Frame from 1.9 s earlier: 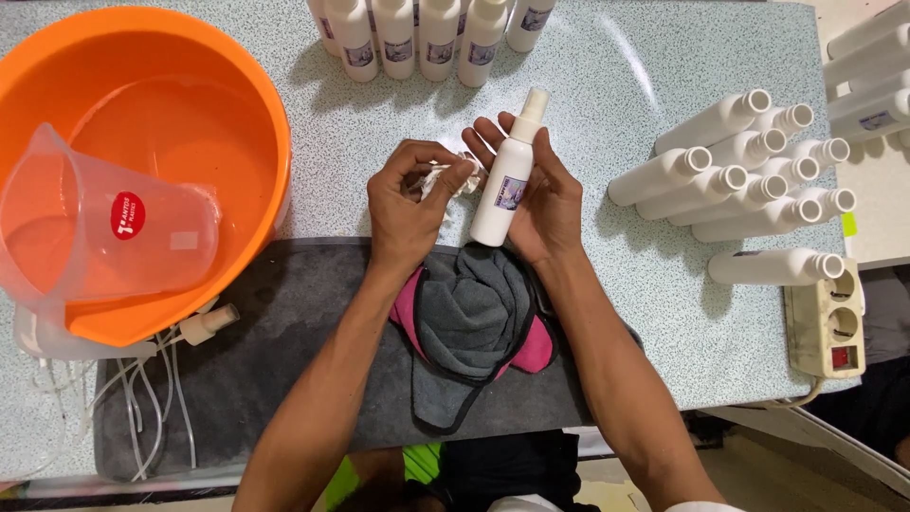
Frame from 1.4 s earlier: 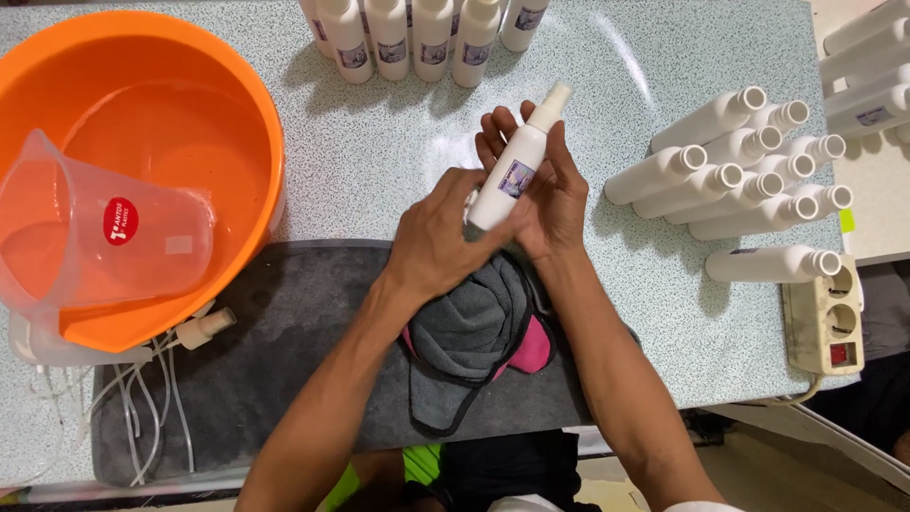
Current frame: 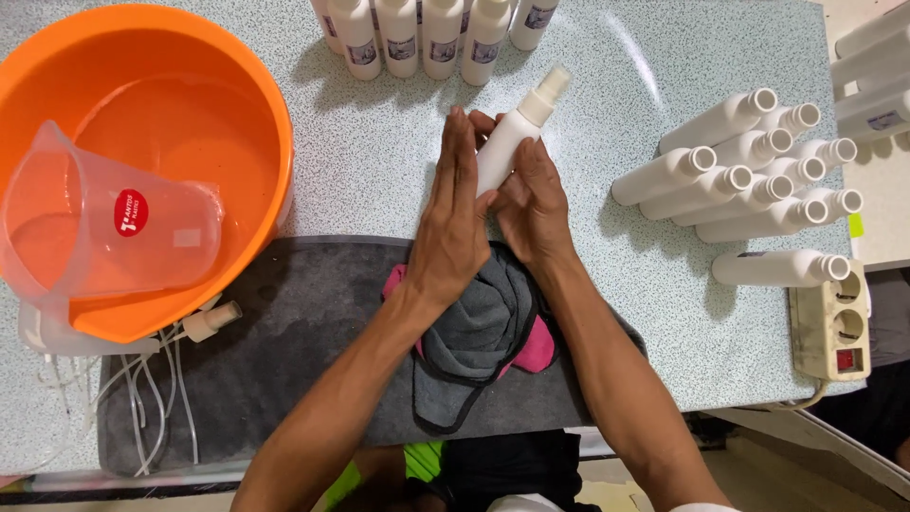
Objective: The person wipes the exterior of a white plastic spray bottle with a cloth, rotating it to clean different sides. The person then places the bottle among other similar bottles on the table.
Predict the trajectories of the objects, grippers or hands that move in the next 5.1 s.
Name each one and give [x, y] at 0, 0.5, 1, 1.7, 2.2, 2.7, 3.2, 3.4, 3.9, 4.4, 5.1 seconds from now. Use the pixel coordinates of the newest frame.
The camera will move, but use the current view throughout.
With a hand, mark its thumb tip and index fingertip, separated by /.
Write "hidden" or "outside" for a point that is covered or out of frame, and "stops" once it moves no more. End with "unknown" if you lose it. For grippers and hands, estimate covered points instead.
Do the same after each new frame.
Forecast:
white spray bottle with purple label: [512, 137] [482, 154] [466, 171] [454, 174] [468, 158] [483, 150] [485, 147] [488, 154] [473, 167] [486, 162] [482, 161]
small crumpled white cloth: hidden hidden [441, 143] [433, 184] [462, 153] hidden hidden hidden hidden hidden hidden
left hand: [490, 185]/[469, 121] [487, 187]/[494, 118] [437, 157]/[421, 93] [422, 162]/[415, 105] [454, 172]/[450, 110] [482, 181]/[468, 114] [520, 193]/[474, 103] [533, 204]/[493, 110] [527, 201]/[514, 119] [545, 220]/[523, 120] [533, 208]/[510, 115]
right hand: [527, 142]/[500, 111] [509, 151]/[456, 145] [489, 162]/[459, 173] [472, 168]/[445, 161] [487, 160]/[463, 147] [498, 160]/[477, 133] [501, 147]/[482, 119] [502, 139]/[478, 115] [509, 147]/[457, 135] [518, 139]/[464, 132] [515, 148]/[458, 143]

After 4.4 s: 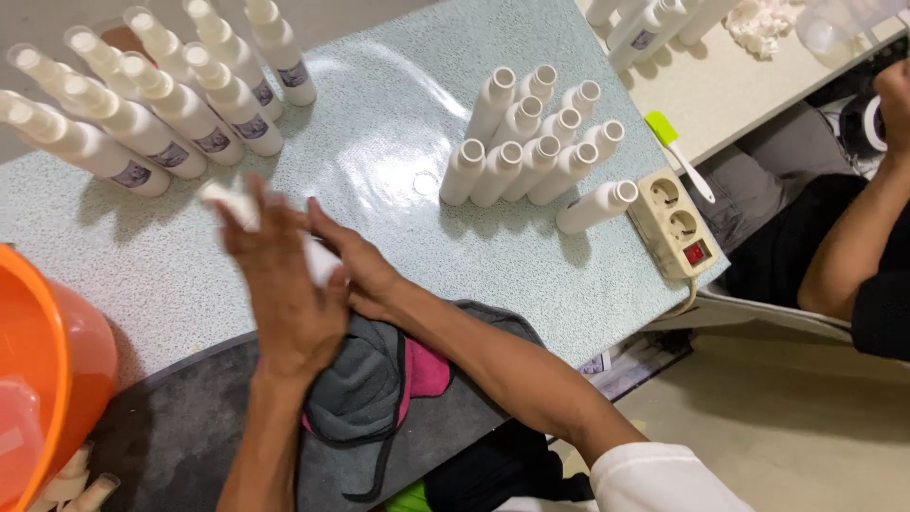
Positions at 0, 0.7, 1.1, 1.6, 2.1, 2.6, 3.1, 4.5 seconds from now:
white spray bottle with purple label: [277, 238] [271, 240] [267, 245] [267, 244] [289, 259] [306, 198] [325, 187] [342, 187]
left hand: [342, 273]/[276, 193] [329, 265]/[258, 195] [331, 264]/[260, 191] [327, 271]/[266, 191] [321, 267]/[242, 189] [406, 294]/[362, 217] [286, 272]/[298, 235] [299, 253]/[304, 251]
right hand: [309, 199]/[266, 210] [299, 213]/[264, 223] [294, 221]/[267, 218] [297, 216]/[269, 230] [316, 219]/[275, 217] [356, 190]/[299, 190] [344, 171]/[295, 179] [332, 188]/[311, 188]

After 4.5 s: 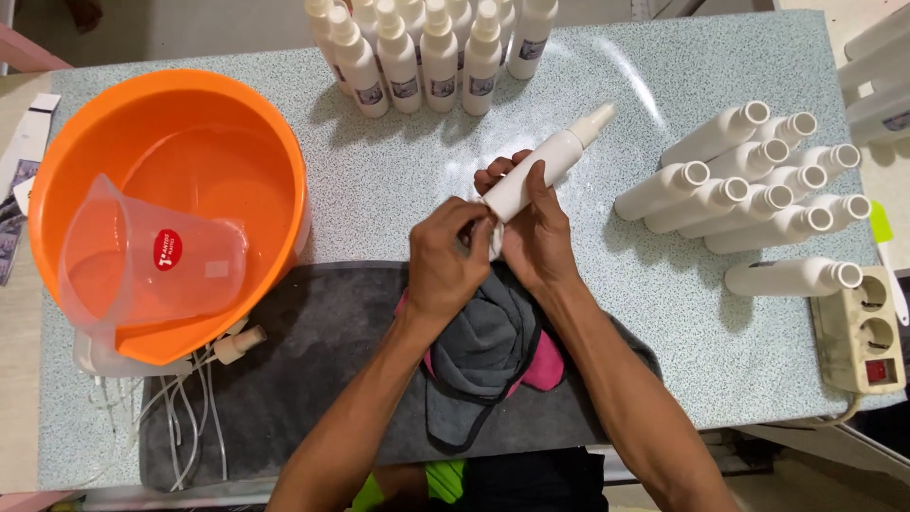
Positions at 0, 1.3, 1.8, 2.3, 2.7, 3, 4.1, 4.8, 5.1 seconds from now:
white spray bottle with purple label: [546, 165] [534, 161] [515, 169] [492, 171] [472, 184] [465, 189] [518, 162] [475, 172] [470, 179]
small crumpled white cloth: [493, 236] [464, 204] [501, 212] [500, 209] [493, 189] [466, 167] [477, 176] [444, 177] [455, 183]
left hand: [491, 210]/[496, 211] [466, 195]/[465, 193] [504, 211]/[485, 214] [497, 214]/[494, 214] [486, 199]/[477, 201] [468, 189]/[461, 193] [474, 198]/[472, 178] [445, 179]/[438, 166] [452, 182]/[444, 165]
right hand: [541, 163]/[514, 156] [533, 161]/[498, 153] [524, 175]/[469, 175] [543, 190]/[477, 163] [519, 206]/[470, 165] [488, 224]/[463, 176] [480, 186]/[499, 153] [458, 210]/[478, 162] [462, 216]/[477, 165]

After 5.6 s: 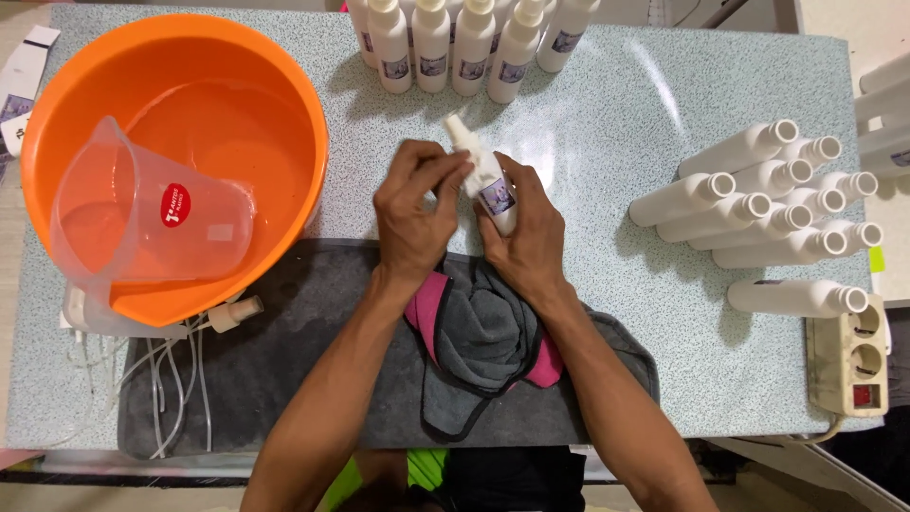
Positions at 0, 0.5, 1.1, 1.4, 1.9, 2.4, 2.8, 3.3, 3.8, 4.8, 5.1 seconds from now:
white spray bottle with purple label: [485, 176] [486, 176] [476, 183] [472, 189] [476, 195] [475, 190] [483, 182] [483, 173] [501, 165] [497, 159] [494, 162]
small crumpled white cloth: [476, 168] [482, 174] [471, 163] [465, 170] [477, 179] [486, 179] [493, 179] [478, 162] [523, 187] [515, 188] [505, 181]
left hand: [467, 165]/[469, 161] [472, 171]/[476, 166] [458, 161]/[462, 160] [460, 165]/[462, 168] [471, 173]/[475, 174] [468, 169]/[468, 169] [482, 173]/[483, 169] [468, 159]/[472, 152] [508, 188]/[514, 182] [504, 190]/[510, 186] [499, 186]/[503, 179]
right hand: [478, 208]/[496, 158] [489, 209]/[502, 160] [491, 209]/[489, 163] [481, 206]/[506, 139] [478, 201]/[512, 141] [480, 208]/[521, 136] [479, 215]/[520, 139] [473, 201]/[493, 164] [575, 165]/[508, 159] [578, 171]/[515, 154] [570, 171]/[509, 154]

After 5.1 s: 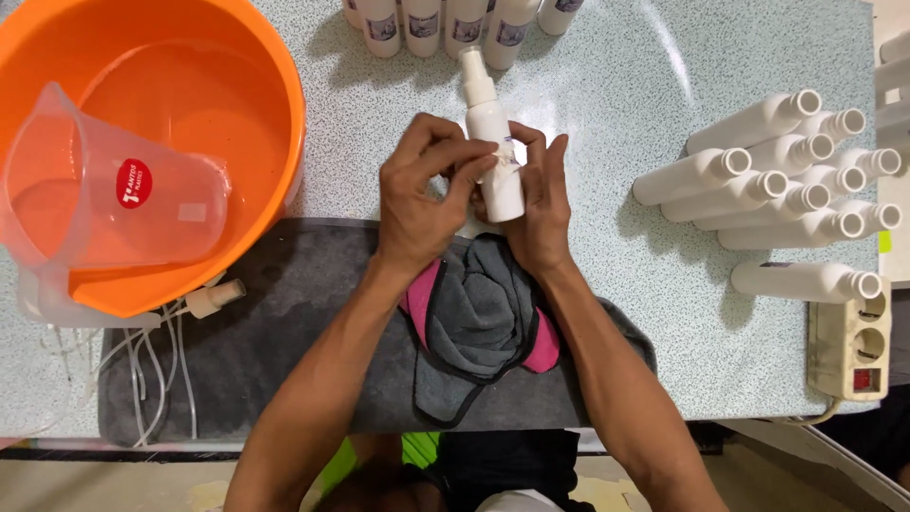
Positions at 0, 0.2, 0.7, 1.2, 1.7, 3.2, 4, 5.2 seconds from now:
white spray bottle with purple label: [491, 137] [524, 124] [513, 126] [495, 140] [480, 151] [517, 134] [497, 143] [490, 152]
small crumpled white cloth: [502, 158] [535, 203] [531, 199] [505, 170] [480, 144] [535, 192] [513, 165] [491, 148]
left hand: [495, 164]/[500, 156] [526, 192]/[530, 189] [521, 190]/[528, 182] [495, 167]/[501, 163] [472, 142]/[481, 139] [519, 181]/[523, 179] [499, 164]/[498, 163] [482, 146]/[485, 142]
right hand: [573, 147]/[507, 127] [595, 147]/[528, 120] [597, 149]/[522, 122] [583, 144]/[511, 133] [564, 146]/[494, 136] [573, 133]/[519, 134] [561, 145]/[506, 147] [543, 134]/[494, 150]

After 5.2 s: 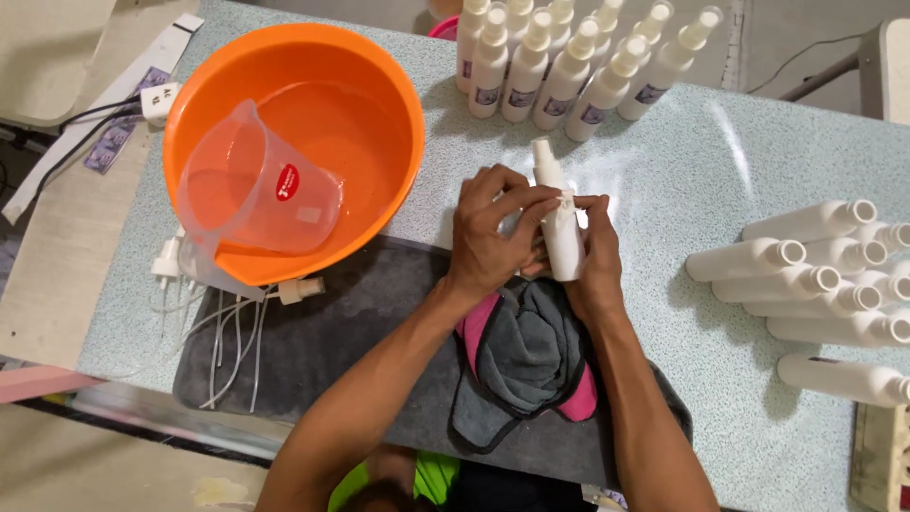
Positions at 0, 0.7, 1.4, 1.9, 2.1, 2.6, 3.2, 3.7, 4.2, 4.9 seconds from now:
white spray bottle with purple label: [556, 210] [560, 211] [587, 202] [580, 202] [554, 214] [570, 205] [578, 203] [542, 210] [552, 202] [553, 214]
small crumpled white cloth: [564, 206] [581, 230] [599, 261] [590, 262] [562, 207] [585, 243] [580, 221] [549, 196] [564, 213] [554, 199]
left hand: [556, 204]/[560, 200] [571, 227]/[571, 227] [589, 250]/[587, 244] [584, 248]/[584, 248] [558, 213]/[559, 207] [576, 232]/[577, 233] [576, 220]/[575, 221] [540, 194]/[542, 189] [556, 208]/[555, 205] [550, 202]/[550, 199]
right hand: [608, 203]/[559, 209] [627, 207]/[564, 205] [656, 215]/[592, 208] [657, 214]/[588, 209] [641, 213]/[565, 207] [628, 208]/[560, 204] [613, 192]/[558, 208] [566, 215]/[527, 206] [534, 228]/[569, 200] [549, 234]/[572, 188]

